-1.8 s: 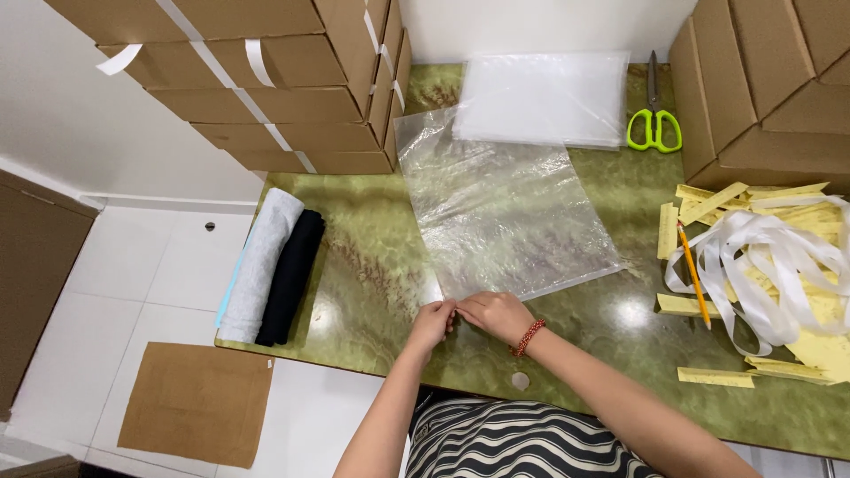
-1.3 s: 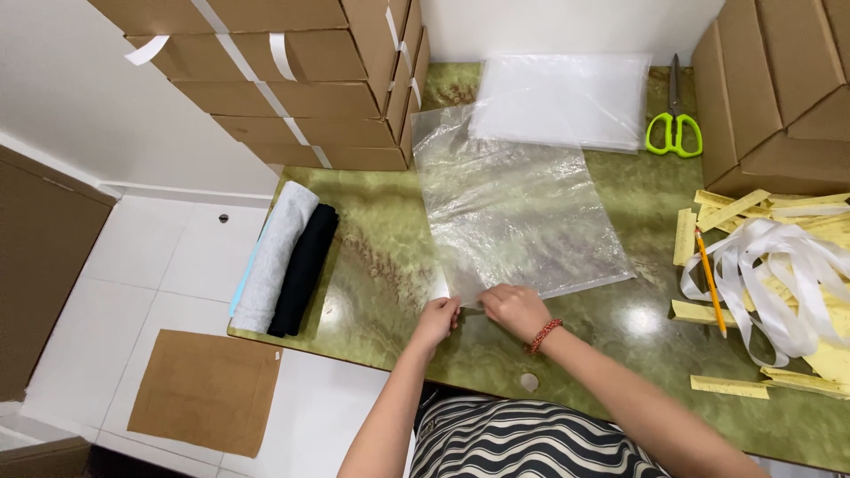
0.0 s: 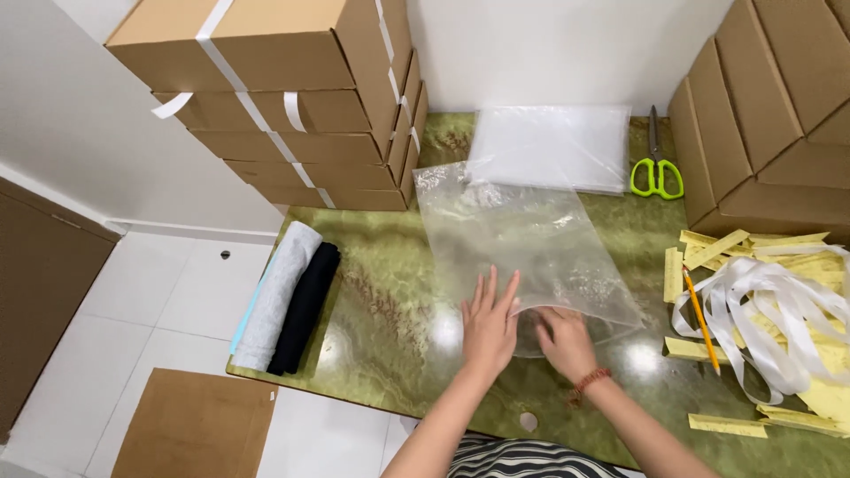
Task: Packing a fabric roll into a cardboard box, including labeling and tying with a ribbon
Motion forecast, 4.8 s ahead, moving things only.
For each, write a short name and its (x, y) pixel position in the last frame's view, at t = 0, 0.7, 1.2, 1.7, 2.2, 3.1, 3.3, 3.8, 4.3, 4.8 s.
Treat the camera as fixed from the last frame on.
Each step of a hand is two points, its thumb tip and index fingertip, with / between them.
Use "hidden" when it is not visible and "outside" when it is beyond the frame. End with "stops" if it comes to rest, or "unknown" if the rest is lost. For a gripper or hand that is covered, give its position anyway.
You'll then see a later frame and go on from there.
clear plastic bag: (521, 252) (487, 216) (505, 266) (513, 269) (509, 274) (509, 274) (509, 274) (518, 265) (515, 264) (502, 268)
grey fabric roll: (275, 296) (275, 296) (275, 296) (279, 287) (280, 289) (503, 348) (557, 371) (573, 384) (543, 388) (526, 384)
left hand: (514, 311)/(515, 272) (493, 303)/(502, 266) (470, 347)/(474, 294) (290, 288)/(274, 261) (289, 298)/(262, 283) (492, 378)/(485, 334) (508, 368)/(506, 342) (461, 358)/(475, 336) (453, 336)/(467, 327) (439, 334)/(457, 314)
right hand: (534, 324)/(529, 310) (481, 236)/(493, 193) (501, 349)/(509, 300) (507, 370)/(508, 339) (501, 372)/(497, 355) (492, 320)/(503, 328) (534, 350)/(568, 357) (552, 368)/(581, 367) (516, 391)/(543, 366) (501, 350)/(532, 366)

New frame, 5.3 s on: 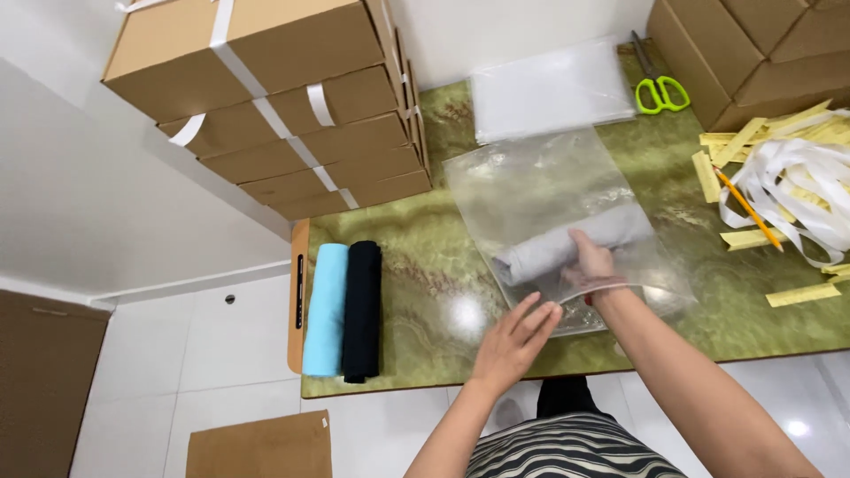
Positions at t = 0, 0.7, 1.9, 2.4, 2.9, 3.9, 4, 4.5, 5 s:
clear plastic bag: (558, 228) (552, 233) (531, 224) (544, 236) (557, 233) (573, 254) (572, 261) (571, 265) (576, 256)
grey fabric roll: (574, 244) (559, 245) (501, 167) (503, 171) (523, 165) (547, 166) stops
left hand: (538, 327)/(559, 313) (514, 312)/(498, 311) (517, 313)/(511, 324) (490, 295)/(489, 304) (505, 303)/(500, 311) (501, 306)/(500, 311) (500, 307)/(499, 312) (489, 311)/(478, 298) (489, 269)/(478, 254)
right hand: (569, 231)/(585, 252) (550, 278)/(545, 250) (512, 191)/(497, 166) (511, 198)/(521, 159) (546, 194)/(519, 169) (591, 271)/(623, 246) (596, 286)/(631, 262) (635, 368)/(624, 370) (619, 222)/(622, 202)

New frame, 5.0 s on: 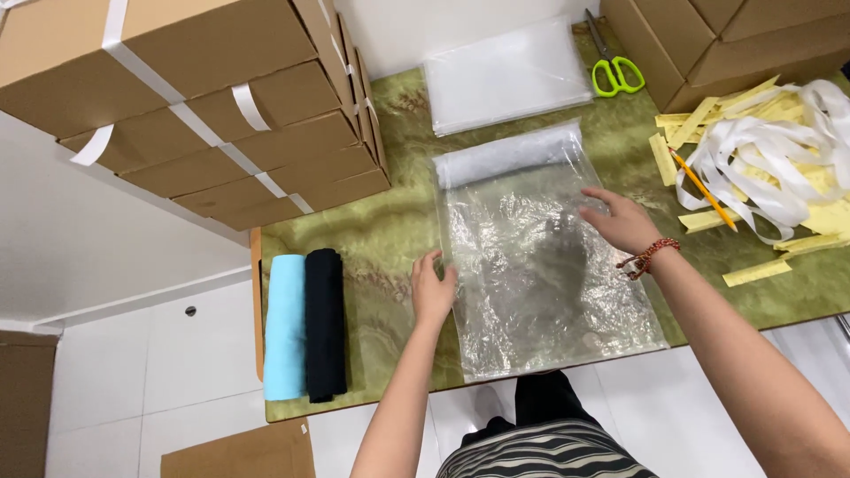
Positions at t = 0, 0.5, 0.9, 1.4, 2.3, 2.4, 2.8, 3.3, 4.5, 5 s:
clear plastic bag: (538, 250) (536, 245) (536, 241) (533, 227) (530, 229) (531, 232) (533, 228) (529, 236) (525, 239) (532, 239)
left hand: (451, 270)/(440, 255) (482, 198)/(464, 168) (490, 202)/(472, 174) (492, 200)/(469, 177) (477, 230)/(452, 207) (477, 240)/(455, 217) (477, 285)/(467, 256) (478, 310)/(473, 282) (541, 351)/(528, 344) (451, 329)/(450, 333)
right hand: (577, 215)/(579, 193) (535, 173)/(538, 147) (539, 176)/(540, 153) (518, 177)/(528, 164) (565, 198)/(574, 178) (541, 218)/(550, 195) (499, 304)/(496, 268) (648, 303)/(674, 275) (647, 317)/(649, 325) (635, 296)/(645, 305)

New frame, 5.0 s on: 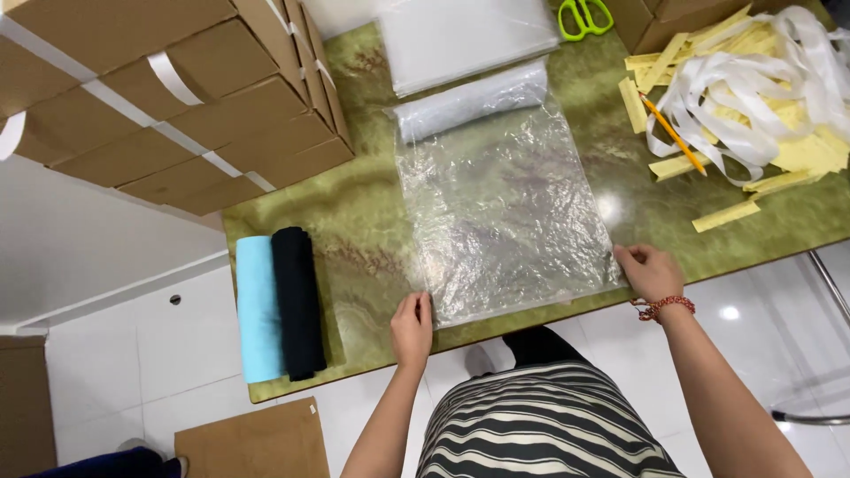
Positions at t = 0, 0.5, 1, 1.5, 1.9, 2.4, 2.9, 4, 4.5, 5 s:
clear plastic bag: (502, 197) (496, 202) (499, 200) (501, 198) (489, 141) (463, 52) (486, 145) (487, 157) (489, 163) (486, 152)
grey fabric roll: (471, 104) (471, 108) (471, 103) (471, 103) (466, 98) (465, 83) (472, 113) (474, 124) stops
left hand: (425, 295)/(425, 299) (409, 236)/(405, 234) (416, 224)/(413, 226) (417, 215)/(413, 217) (387, 159)/(390, 163) (354, 51)/(363, 61) (405, 229)/(404, 233) (408, 220)/(404, 228) (395, 172)/(391, 177) (402, 141)/(396, 146)
right hand: (607, 247)/(618, 255) (579, 187)/(583, 185) (570, 177)/(577, 183) (572, 177)/(575, 180) (589, 110)/(592, 116) outside/(574, 7) (587, 180)/(588, 185) (582, 171)/(582, 175) (566, 114)/(572, 117) (533, 101)/(548, 107)

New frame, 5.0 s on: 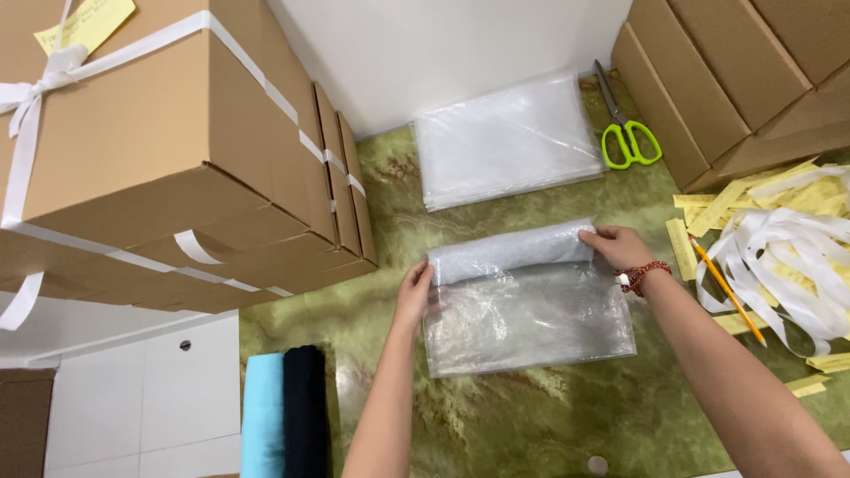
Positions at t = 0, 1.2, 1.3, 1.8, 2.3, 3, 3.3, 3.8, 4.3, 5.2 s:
clear plastic bag: (523, 297) (518, 324) (520, 326) (520, 346) (522, 359) stops
grey fabric roll: (510, 251) (515, 290) (514, 290) (514, 310) (519, 325) (520, 338) stops
left hand: (432, 265)/(425, 261) (428, 357)/(426, 361) (426, 359)/(426, 365) (430, 398)/(429, 404) (431, 420)/(428, 433) (718, 226)/(708, 185) outside outside outside (662, 83)/(584, 105)
right hand: (575, 235)/(589, 235) (608, 339)/(617, 338) (613, 355)/(618, 359) (622, 383)/(621, 391) (641, 388)/(641, 389) outside outside outside outside outside

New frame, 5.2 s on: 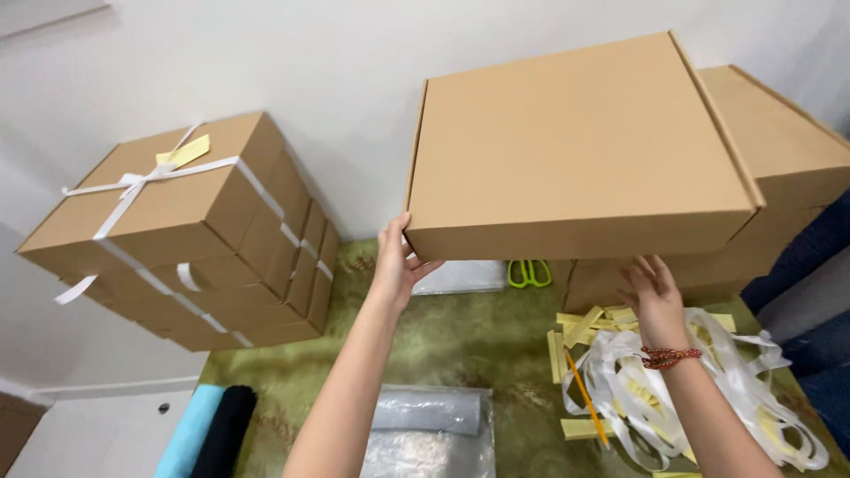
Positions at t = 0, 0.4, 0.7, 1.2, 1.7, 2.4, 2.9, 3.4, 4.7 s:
clear plastic bag: (425, 438) (425, 438) (425, 438) (425, 438) (425, 438) (425, 438) (425, 438) (425, 438) (421, 460)
grey fabric roll: (425, 412) (425, 412) (425, 412) (425, 412) (425, 412) (425, 412) (425, 412) (425, 412) (405, 418)
cardboard box with hinged lid: (571, 157) (442, 245) (414, 298) (413, 315) (419, 318) (411, 329) (410, 290) (414, 284) (413, 305)
left hand: (407, 212)/(406, 223) (299, 308)/(319, 304) (301, 335)/(310, 342) (307, 341)/(316, 356) (315, 340)/(324, 353) (330, 345)/(330, 346) (336, 368)/(333, 343) (312, 401)/(318, 395) (341, 418)/(342, 415)
right hand: (631, 281)/(649, 252) (597, 293)/(555, 287) (500, 329)/(510, 328) (487, 349)/(501, 360) (505, 360)/(518, 384) (502, 315)/(510, 313) (466, 146)/(499, 136) (451, 202)/(486, 175) (445, 414)/(469, 427)

